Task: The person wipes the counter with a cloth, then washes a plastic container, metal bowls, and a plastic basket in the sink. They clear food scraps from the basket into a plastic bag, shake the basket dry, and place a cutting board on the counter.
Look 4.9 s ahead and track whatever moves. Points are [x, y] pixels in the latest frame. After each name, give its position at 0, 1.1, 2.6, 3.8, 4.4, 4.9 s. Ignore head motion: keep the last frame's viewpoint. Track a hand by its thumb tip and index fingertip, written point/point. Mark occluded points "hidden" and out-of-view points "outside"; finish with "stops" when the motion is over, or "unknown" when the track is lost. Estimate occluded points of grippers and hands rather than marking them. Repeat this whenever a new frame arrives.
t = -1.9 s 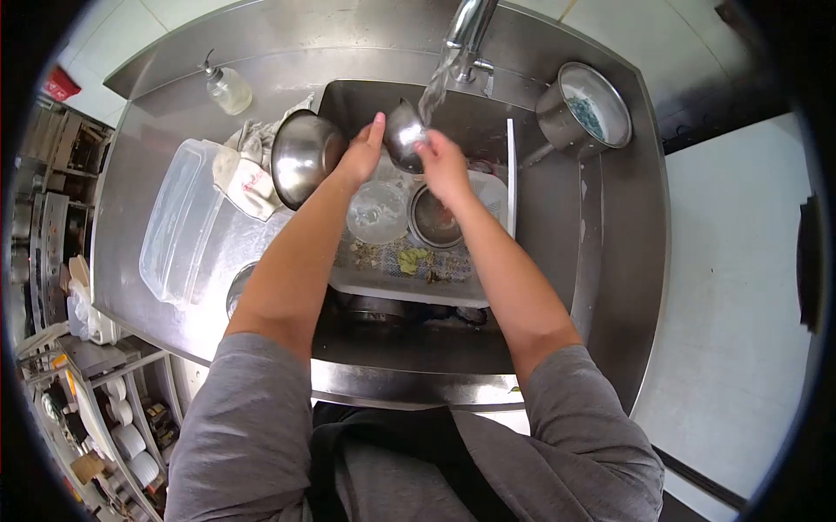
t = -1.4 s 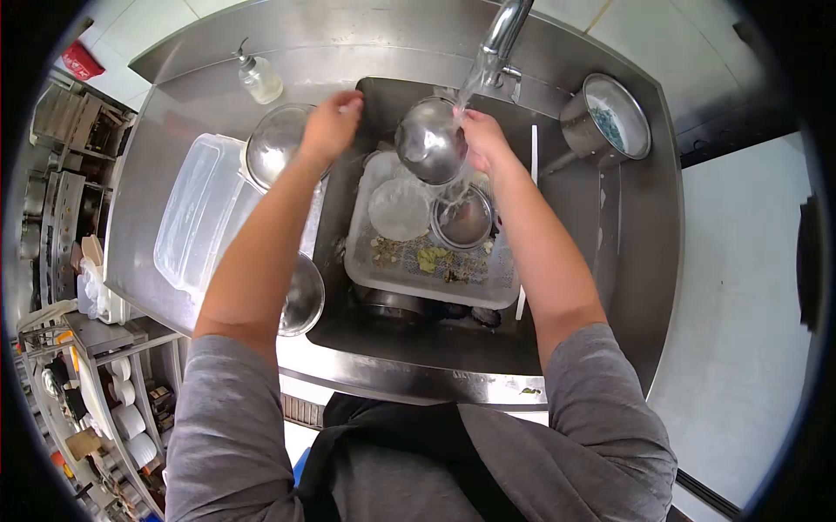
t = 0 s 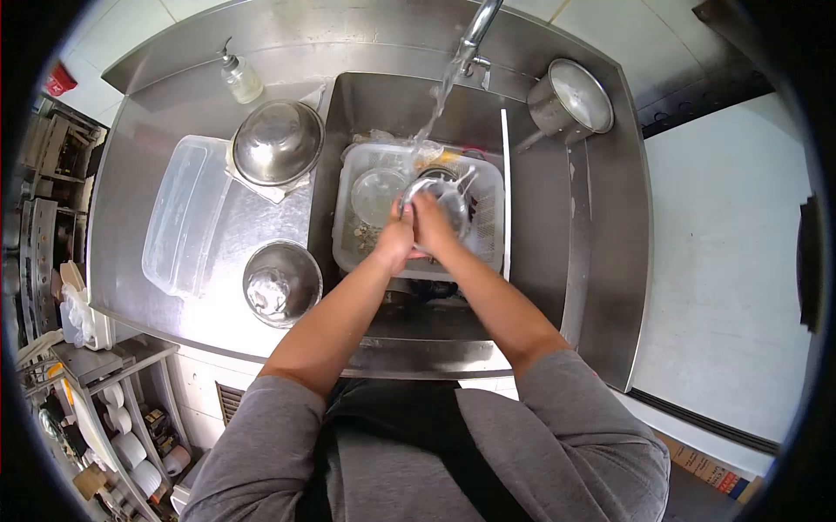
small steel bowl: [436, 206] [437, 275] [450, 302] stops
steel bowl: hidden hidden [387, 235] [406, 241] stops
small steel bowl: hidden hidden hidden [475, 203] [410, 194] [409, 166]
soapy blue sponge: hidden [486, 273] [446, 218] [497, 259] [443, 204] [444, 130]
left hand: [405, 206]/[394, 201] [409, 269]/[394, 253] [391, 244]/[390, 244] [455, 208]/[453, 204] [399, 197]/[408, 190] [378, 140]/[402, 154]
right hand: [417, 218]/[414, 206] [496, 254]/[481, 255] [438, 213]/[433, 195] [507, 244]/[497, 237] [439, 196]/[446, 187] [419, 129]/[439, 147]

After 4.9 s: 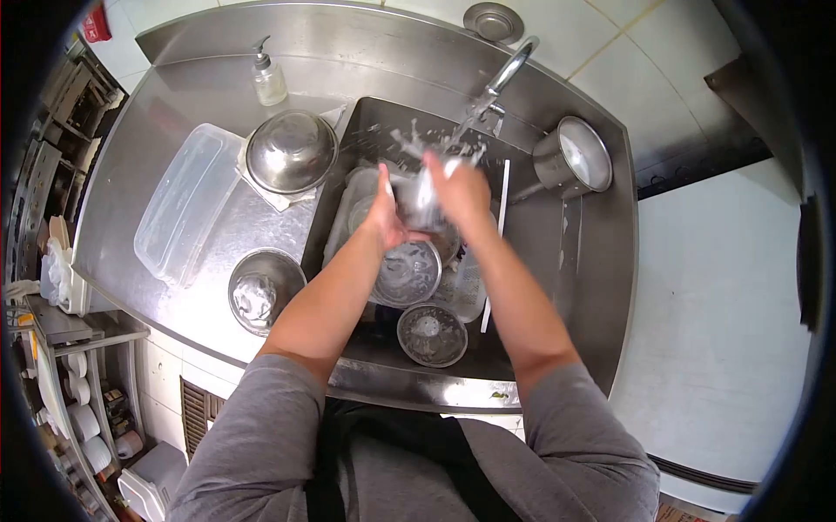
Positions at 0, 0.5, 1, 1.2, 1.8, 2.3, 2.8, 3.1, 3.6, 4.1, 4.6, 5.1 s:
small steel bowl: [418, 200] [423, 225] [407, 267] [435, 270] stops
steel bowl: [448, 229] [448, 229] [448, 229] [448, 229] [458, 191] [423, 220] [417, 203] [408, 222] [470, 169] [418, 176] [448, 181] [429, 177]
soapy blue sponge: [453, 170] [412, 241] [428, 242] [434, 243] [456, 244] [418, 175] [406, 231] [453, 199] [611, 137] [577, 159] stops
left hand: [389, 168]/[408, 186] [403, 211]/[397, 207] [407, 231]/[389, 221] [436, 207]/[426, 200] [433, 184]/[435, 165] [385, 205]/[378, 191] [402, 222]/[407, 223] [433, 222]/[441, 231] [447, 148]/[431, 145] [420, 154]/[418, 145] [449, 167]/[446, 148] [435, 138]/[437, 146]
right hand: [430, 165]/[445, 186] [425, 226]/[424, 216] [420, 284]/[430, 291] [446, 291]/[456, 298] [466, 253]/[480, 238] [417, 199]/[413, 188] [419, 239]/[435, 212] [458, 189]/[443, 195] [608, 137]/[619, 132] [431, 109]/[421, 127] [454, 135]/[445, 139] [442, 191]/[446, 184]

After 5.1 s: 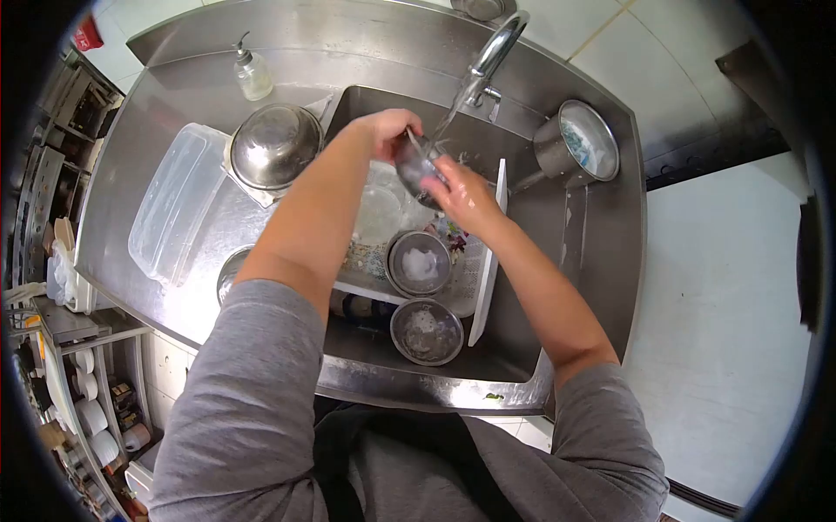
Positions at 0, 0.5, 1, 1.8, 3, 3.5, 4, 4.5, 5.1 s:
steel bowl: hidden hidden hidden [414, 266] [391, 181] [411, 130] [440, 148] [426, 145] [437, 150]
small steel bowl: [419, 264] [419, 264] [417, 263] [468, 161] [238, 299] [226, 285] stops
steel bowl: [419, 167] [440, 165] [280, 128] [276, 142] stops
left hand: [423, 125]/[427, 133] [432, 137]/[441, 122] [298, 155]/[327, 137] [447, 135]/[438, 134] [263, 352]/[268, 329] [313, 258]/[314, 227] [401, 158]/[401, 136] [388, 163]/[386, 140] [419, 138]/[461, 126]
right hand: [427, 182]/[432, 174] [441, 78]/[432, 87] [441, 252]/[450, 248] [482, 129]/[479, 116] [421, 150]/[417, 136] [457, 106]/[458, 88] [452, 145]/[455, 131] [422, 134]/[415, 128] [444, 201]/[450, 209]

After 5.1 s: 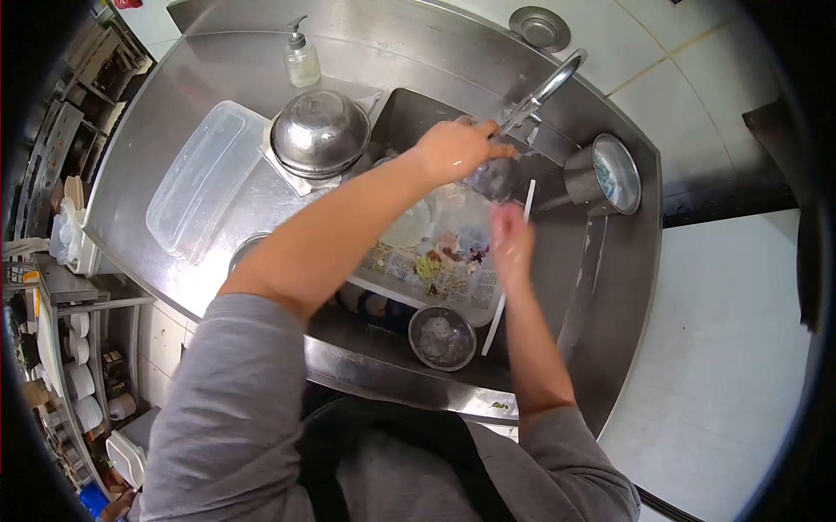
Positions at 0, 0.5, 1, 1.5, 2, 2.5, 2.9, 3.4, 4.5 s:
small steel bowl: [441, 338] [445, 285] [478, 158] [481, 147] [471, 161] [472, 151] [462, 147] [439, 178] [260, 284]
steel bowl: [486, 167] [319, 133] stops
round clear plastic container: [408, 222] [408, 222] [408, 222] [408, 222] [408, 222] [408, 222] [408, 222] [408, 222] [443, 232]
left hand: [472, 153]/[511, 148] [319, 191]/[343, 151] [454, 142]/[454, 142] [475, 127]/[481, 119] [450, 169]/[453, 137] [446, 174]/[441, 140] [448, 160]/[446, 148] [405, 170]/[458, 160] [313, 323]/[317, 306]
right hand: [485, 216]/[488, 224] [458, 257]/[456, 249] [491, 132]/[489, 119] [496, 144]/[497, 138] [478, 148]/[492, 113] [458, 176]/[463, 152] [504, 162]/[512, 144] [462, 211]/[464, 218] [464, 188]/[459, 198]

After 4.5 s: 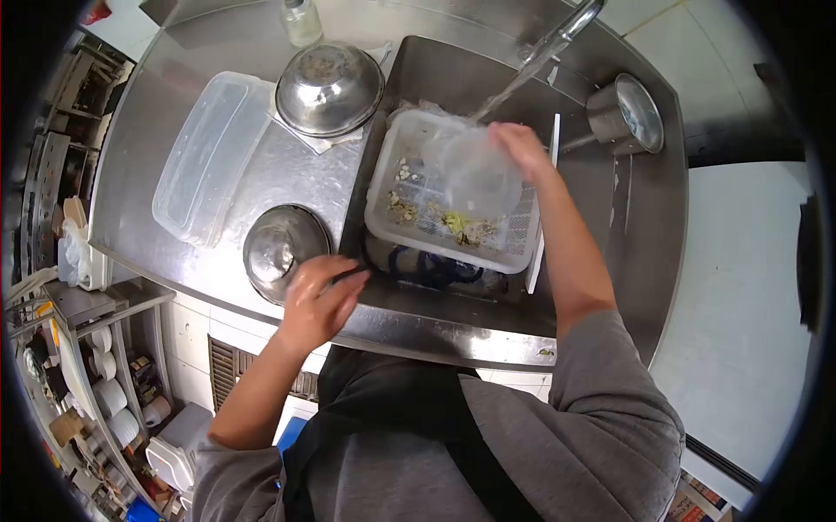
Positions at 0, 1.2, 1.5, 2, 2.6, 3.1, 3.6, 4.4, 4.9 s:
round clear plastic container: [481, 174] [391, 240] [382, 246] [383, 249] [357, 287] [394, 242] [381, 237] [378, 253] [376, 259]
crumpled clear plastic wrap: hidden [431, 167] [441, 180] [446, 194] [478, 195] [415, 211] [387, 240] [386, 244] [388, 247]
plastic bag with orange residue: [484, 139] [484, 139] [484, 139] [484, 139] [484, 139] [479, 129] [473, 118] [463, 178] [451, 184]
left hand: [355, 285]/[359, 266] [383, 281]/[379, 271] [385, 286]/[380, 276] [388, 289]/[382, 281] [398, 296]/[395, 288] [399, 290]/[407, 276] [383, 302]/[395, 280] [388, 295]/[394, 286] [395, 292]/[398, 284]
right hand: [493, 129]/[488, 140] [425, 183]/[445, 159] [441, 188]/[460, 174] [429, 202]/[439, 188] [495, 182]/[500, 181] [457, 134]/[464, 129] [477, 100]/[475, 107] [463, 183]/[478, 170] [464, 186]/[457, 181]

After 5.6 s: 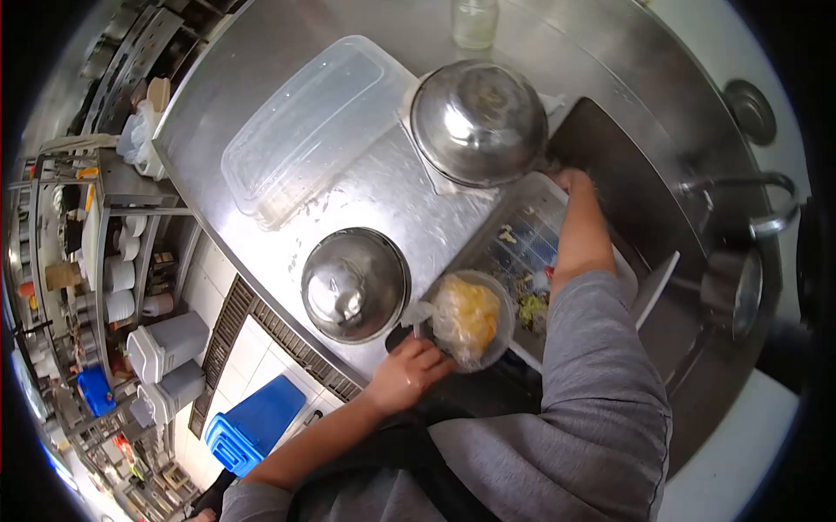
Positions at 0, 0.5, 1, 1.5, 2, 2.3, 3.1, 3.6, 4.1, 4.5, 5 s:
round clear plastic container: [466, 320] [466, 319] [458, 333] [456, 340] [453, 344] [460, 345] [465, 337] stops
clear plastic bag with blue print: [549, 170] [559, 164] [646, 229] [662, 370] [610, 343] [605, 289] [558, 310] [538, 269] [552, 282] [549, 261] [549, 264]
right hand: [535, 170]/[552, 180] [562, 169]/[565, 157] [662, 243]/[675, 210] [687, 366]/[684, 355] [661, 341]/[682, 306] [617, 300]/[637, 271] [587, 316]/[590, 319] [532, 316]/[543, 311] [599, 285]/[597, 284] [543, 304]/[560, 289] [553, 297]/[559, 296]

